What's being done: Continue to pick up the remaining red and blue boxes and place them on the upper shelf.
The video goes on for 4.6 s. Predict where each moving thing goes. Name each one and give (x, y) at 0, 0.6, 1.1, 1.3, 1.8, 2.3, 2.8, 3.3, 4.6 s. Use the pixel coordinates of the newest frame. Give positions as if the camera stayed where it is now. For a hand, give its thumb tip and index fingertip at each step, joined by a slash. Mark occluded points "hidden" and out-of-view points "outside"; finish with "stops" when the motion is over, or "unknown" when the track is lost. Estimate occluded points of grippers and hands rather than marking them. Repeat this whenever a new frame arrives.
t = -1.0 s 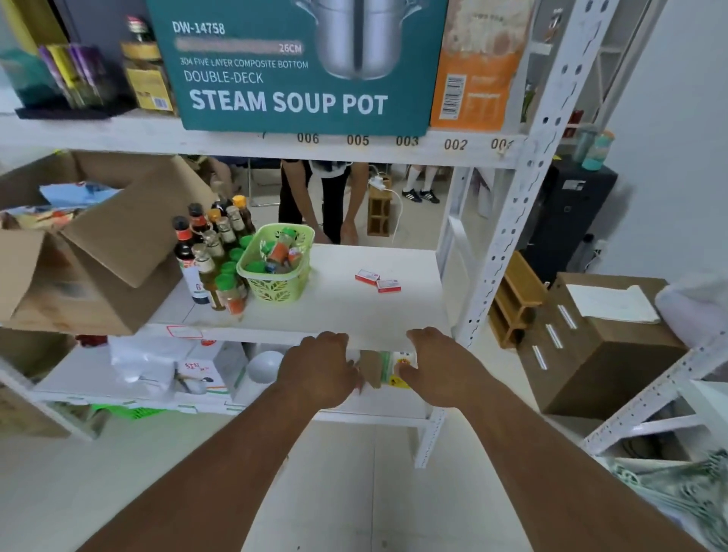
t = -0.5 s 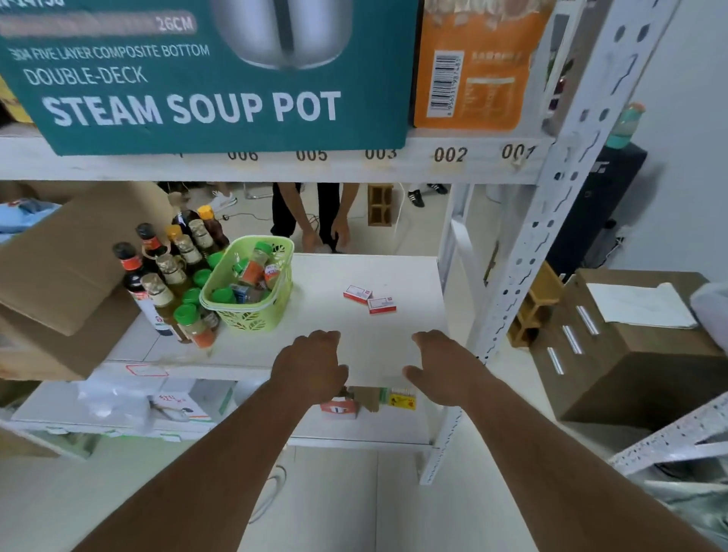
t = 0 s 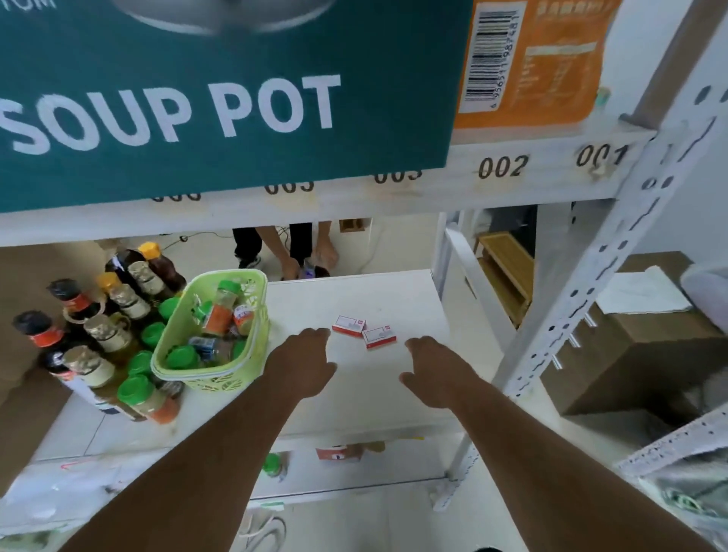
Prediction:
small red and white box: (349, 327) (350, 325) (352, 327) (352, 328) (342, 332) (361, 383) (579, 541) hidden hidden
small red and white box: (380, 337) (377, 337) (378, 338) (375, 338) (379, 336) (424, 419) outside hidden hidden
left hand: (337, 359)/(326, 324) (339, 332)/(337, 303) (345, 337)/(341, 329) (345, 334)/(340, 328) (330, 338)/(332, 327) (342, 394)/(351, 363) (547, 547)/(576, 503) unknown
right hand: (401, 369)/(408, 345) (391, 342)/(386, 326) (390, 347)/(393, 331) (386, 346)/(392, 332) (390, 351)/(395, 331) (441, 452)/(449, 435) outside unknown

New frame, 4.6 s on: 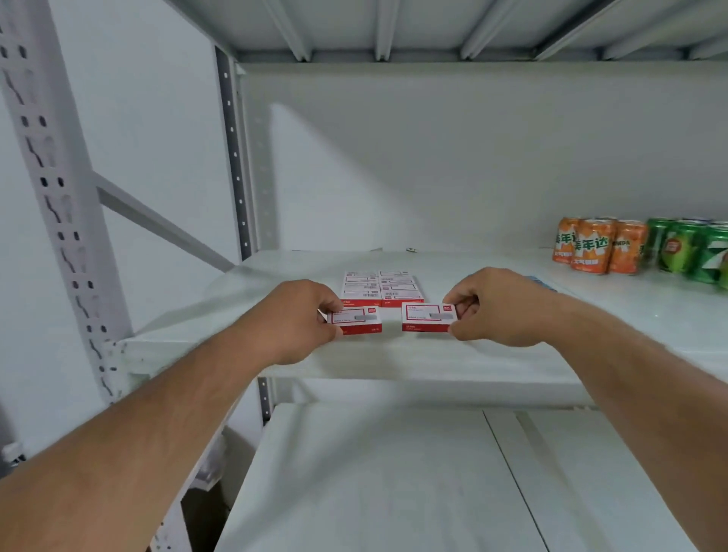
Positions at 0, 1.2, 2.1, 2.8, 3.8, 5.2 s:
small red and white box: (356, 320) (363, 312) (362, 313) (359, 312) (343, 309) (343, 309)
small red and white box: (429, 316) (404, 307) (403, 306) (402, 305) hidden (402, 304)
left hand: (339, 325)/(345, 310) (354, 306)/(359, 299) (355, 308)/(355, 294) (356, 305)/(361, 294) (468, 298)/(464, 261) (512, 294)/(500, 280)
right hand: (449, 329)/(438, 316) (416, 310)/(418, 305) (411, 307)/(411, 297) (405, 309)/(409, 306) (537, 312)/(545, 286) (553, 300)/(539, 275)

